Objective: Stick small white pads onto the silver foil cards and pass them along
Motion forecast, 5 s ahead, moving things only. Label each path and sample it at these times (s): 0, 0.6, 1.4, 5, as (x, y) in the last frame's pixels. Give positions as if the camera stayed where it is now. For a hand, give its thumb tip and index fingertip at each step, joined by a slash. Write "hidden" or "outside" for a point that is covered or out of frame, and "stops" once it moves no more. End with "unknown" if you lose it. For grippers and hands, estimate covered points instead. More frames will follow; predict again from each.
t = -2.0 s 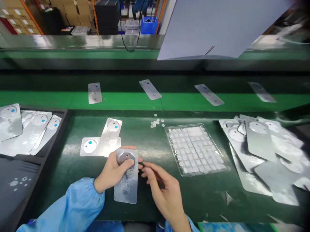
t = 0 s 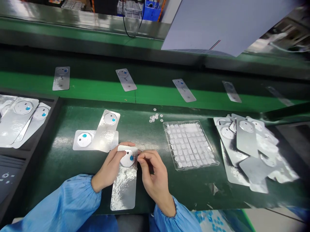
silver foil card: (124, 178) (126, 178) (127, 174) (136, 159)
left hand: (126, 151)/(134, 147) (128, 152)/(137, 147) (136, 152)/(131, 141) (71, 134)/(71, 119)
right hand: (142, 157)/(138, 160) (139, 158)/(133, 160) outside (158, 188)/(153, 189)

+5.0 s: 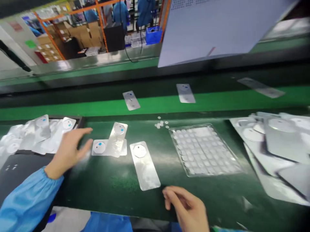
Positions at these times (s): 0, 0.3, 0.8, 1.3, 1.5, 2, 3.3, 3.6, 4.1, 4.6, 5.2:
silver foil card: (145, 166) (145, 166) (145, 166) (145, 166) (145, 166) (144, 165) (142, 164) (142, 168) (137, 145) (152, 124) (169, 98)
silver foil card: (131, 100) (131, 100) (131, 100) (131, 100) (131, 100) (131, 100) (131, 100) (131, 100) (131, 100) (132, 120) (134, 147)
small white round pad: hidden hidden hidden (152, 176) (150, 174) (147, 154) (144, 151) hidden hidden hidden hidden
left hand: (91, 140)/(92, 130) (157, 179)/(160, 174) (146, 184)/(158, 180) (150, 179)/(157, 177) (148, 177)/(154, 175) (147, 163)/(146, 149) (147, 163)/(145, 144) (145, 164)/(141, 146) (134, 126)/(132, 124) unknown
right hand: (164, 191)/(161, 194) (159, 172)/(154, 176) (153, 177)/(152, 186) (153, 171)/(152, 182) (150, 173)/(151, 182) (146, 152)/(150, 159) (140, 153)/(153, 157) (149, 152)/(152, 155) (142, 139)/(148, 144) unknown

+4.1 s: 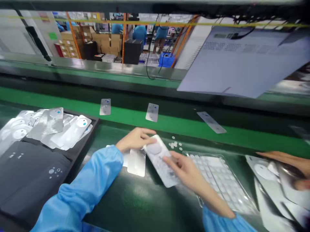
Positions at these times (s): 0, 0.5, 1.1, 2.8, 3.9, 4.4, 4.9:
silver foil card: (161, 161) (152, 137) (142, 112) stops
silver foil card: (105, 107) (125, 130) (152, 160) (152, 176) (149, 181) stops

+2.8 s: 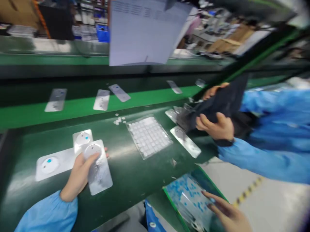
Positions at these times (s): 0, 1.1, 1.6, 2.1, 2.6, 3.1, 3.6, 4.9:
silver foil card: (97, 168) (95, 174) (92, 176) (89, 178) (85, 180) (82, 180) (78, 180) (79, 186)
left hand: (101, 153)/(102, 148) (87, 150)/(87, 148) unknown
right hand: (211, 203)/(213, 204) (116, 137)/(114, 138) (114, 133)/(119, 136) (114, 132)/(116, 140) (93, 161)/(98, 165) (93, 165)/(96, 168) (90, 167)/(97, 172) (92, 177)/(104, 181)

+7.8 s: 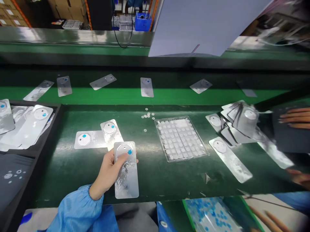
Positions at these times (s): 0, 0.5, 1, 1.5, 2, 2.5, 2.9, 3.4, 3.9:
silver foil card: (126, 170) (136, 177) (136, 176) (137, 175) (139, 176) (141, 174) stops
left hand: (131, 152)/(132, 151) (151, 169)/(144, 161) (145, 168)/(140, 157) (144, 167)/(141, 159) (146, 166)/(140, 158) (149, 160)/(141, 153) (147, 157)/(142, 156) (145, 159)/(143, 157) (144, 165)/(137, 140)

